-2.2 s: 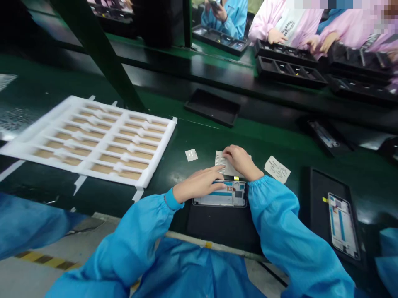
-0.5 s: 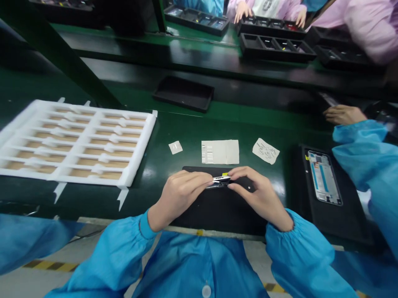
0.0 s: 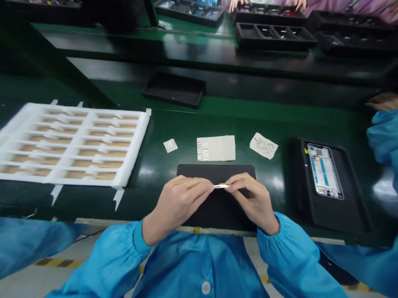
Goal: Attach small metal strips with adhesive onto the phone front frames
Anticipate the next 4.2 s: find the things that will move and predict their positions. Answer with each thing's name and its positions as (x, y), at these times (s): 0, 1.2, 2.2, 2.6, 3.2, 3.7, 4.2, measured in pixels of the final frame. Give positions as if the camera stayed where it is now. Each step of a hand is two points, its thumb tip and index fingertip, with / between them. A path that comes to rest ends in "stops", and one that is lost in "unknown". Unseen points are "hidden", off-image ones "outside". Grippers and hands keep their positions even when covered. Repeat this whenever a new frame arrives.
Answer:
phone front frame with blue strips: (215, 186) (196, 178) (200, 177) (202, 185) (197, 191) (192, 190) (191, 190)
left hand: (209, 189)/(212, 189) (205, 164)/(207, 166) (201, 167)/(205, 167) (195, 189)/(205, 186) (190, 195)/(195, 190) (186, 192)/(191, 188) (185, 191)/(191, 187)
right hand: (230, 188)/(228, 192) (200, 137)/(199, 141) (235, 187)/(233, 189) (236, 186)/(234, 188) (210, 193)/(199, 189) (201, 195)/(193, 191) (203, 201)/(185, 188)

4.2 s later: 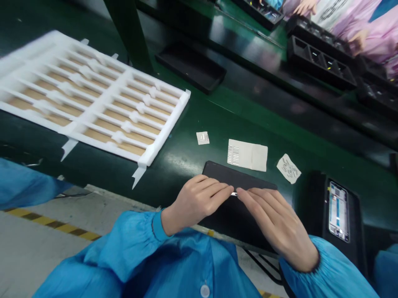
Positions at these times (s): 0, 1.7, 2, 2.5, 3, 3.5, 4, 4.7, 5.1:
phone front frame with blue strips: (233, 194) (221, 192) (119, 113) (130, 110) (130, 110) (130, 110) (130, 110) hidden hidden
phone front frame with blue strips: (338, 211) (338, 211) (338, 211) (338, 211) (338, 199) (336, 214) (240, 203) (214, 188) (206, 178)
shallow black tray: (341, 222) (341, 222) (341, 222) (341, 222) (341, 222) (341, 222) (351, 225) (290, 78) (238, 84)
left hand: (226, 193)/(232, 191) (207, 186)/(213, 184) (105, 108)/(109, 105) (152, 127)/(157, 105) (241, 213)/(251, 209) (288, 247)/(289, 220) (257, 196)/(252, 183) (219, 176)/(211, 186) (209, 167)/(208, 172)
right hand: (254, 211)/(235, 191) (287, 217)/(308, 208) (283, 213)/(279, 205) (273, 182)/(270, 177) (330, 192)/(336, 189) (341, 218)/(371, 217) (331, 225)/(331, 228) (277, 111)/(275, 108) (223, 118)/(218, 117)

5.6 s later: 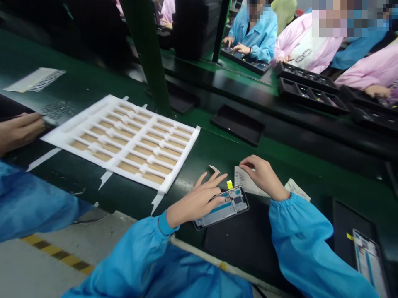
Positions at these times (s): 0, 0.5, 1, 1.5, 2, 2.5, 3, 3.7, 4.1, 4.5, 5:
phone front frame with blue strips: (221, 208) (218, 201) (219, 200) (232, 203) (250, 217) (259, 223) (256, 221) (258, 226) (258, 226) (258, 227) (248, 217)
small square of backing paper: (215, 170) (208, 162) (205, 160) stops
left hand: (224, 197)/(218, 203) (219, 190)/(214, 196) (219, 187)/(213, 192) (230, 201)/(228, 201) (253, 222)/(254, 205) (253, 222)/(252, 220) (251, 216)/(249, 217) (251, 224)/(252, 226) (252, 225)/(254, 228) (244, 228)/(254, 229) (247, 212)/(250, 214)
right hand: (240, 164)/(238, 167) (245, 171)/(242, 173) (246, 172)/(243, 173) (254, 169)/(252, 172) (266, 211)/(264, 218) (258, 220)/(256, 222) (259, 219)/(260, 213) (262, 227)/(271, 240) (263, 228)/(270, 239) (264, 234)/(258, 228) (270, 201)/(269, 193)

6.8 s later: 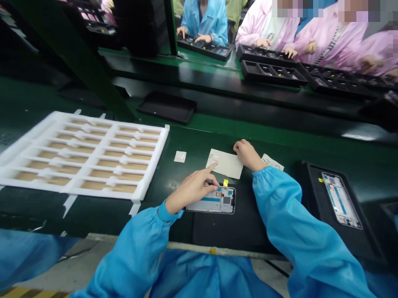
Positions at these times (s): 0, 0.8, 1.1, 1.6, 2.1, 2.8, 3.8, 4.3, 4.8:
phone front frame with blue strips: (211, 199) (214, 216) (215, 219) (220, 208) (220, 214) (215, 219) (217, 220) (123, 220) (19, 173)
backing sheet with rows of metal strips: (225, 164) (221, 162) (208, 159) stops
left hand: (217, 187)/(218, 190) (214, 207)/(218, 209) (214, 209)/(217, 211) (214, 210)/(222, 208) (205, 217)/(219, 211) (207, 224)/(215, 219) (207, 226)/(216, 222) (128, 202)/(137, 195) (13, 169)/(15, 158)
right hand: (238, 148)/(234, 151) (230, 155)/(232, 153) (228, 147)/(227, 151) (231, 159)/(230, 162) (240, 221)/(235, 215) (229, 218)/(218, 213) (227, 231)/(214, 225) unknown

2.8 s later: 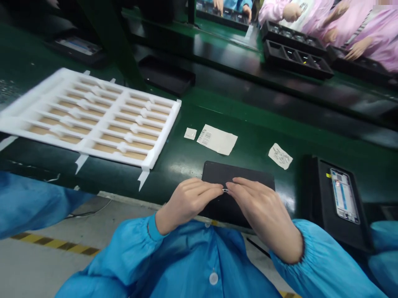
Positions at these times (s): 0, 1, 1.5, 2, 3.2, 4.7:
phone front frame with blue strips: (224, 190) (225, 192) (147, 167) (38, 117) (46, 111) (46, 111)
phone front frame with blue strips: (345, 196) (345, 196) hidden hidden (345, 190) (228, 212)
shallow black tray: (341, 205) (341, 205) (341, 205) (341, 205) (341, 205) (280, 89)
left hand: (215, 195)/(223, 191) (215, 197)/(224, 194) (141, 161)/(149, 157) (23, 113)/(24, 106) (203, 176)/(213, 173) (219, 205)/(214, 211)
right hand: (239, 190)/(227, 186) (232, 204)/(221, 196) unknown

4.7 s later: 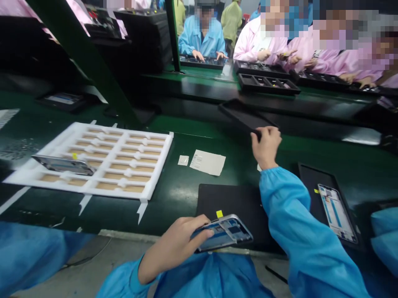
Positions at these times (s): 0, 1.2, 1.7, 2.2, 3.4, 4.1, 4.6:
phone front frame with blue strips: (221, 234) (219, 202) (217, 204) (216, 206) (215, 210) (214, 210) (219, 208)
shallow black tray: (248, 118) (201, 116) (201, 116) (201, 116) (201, 116) (201, 116) hidden
backing sheet with rows of metal strips: (208, 162) (223, 169) (220, 171) (220, 170) (222, 172) (221, 174) (224, 171)
left hand: (212, 228)/(210, 235) (223, 195)/(223, 194) (222, 198)/(220, 198) (222, 202)/(218, 202) (223, 205)/(217, 205) (222, 205)/(217, 205) (224, 204)/(223, 202)
right hand: (254, 136)/(257, 132) (234, 169)/(233, 163) (228, 173)/(222, 164) (223, 178)/(219, 165) (224, 167)/(222, 165) (220, 165)/(220, 168) (242, 174)/(243, 173)

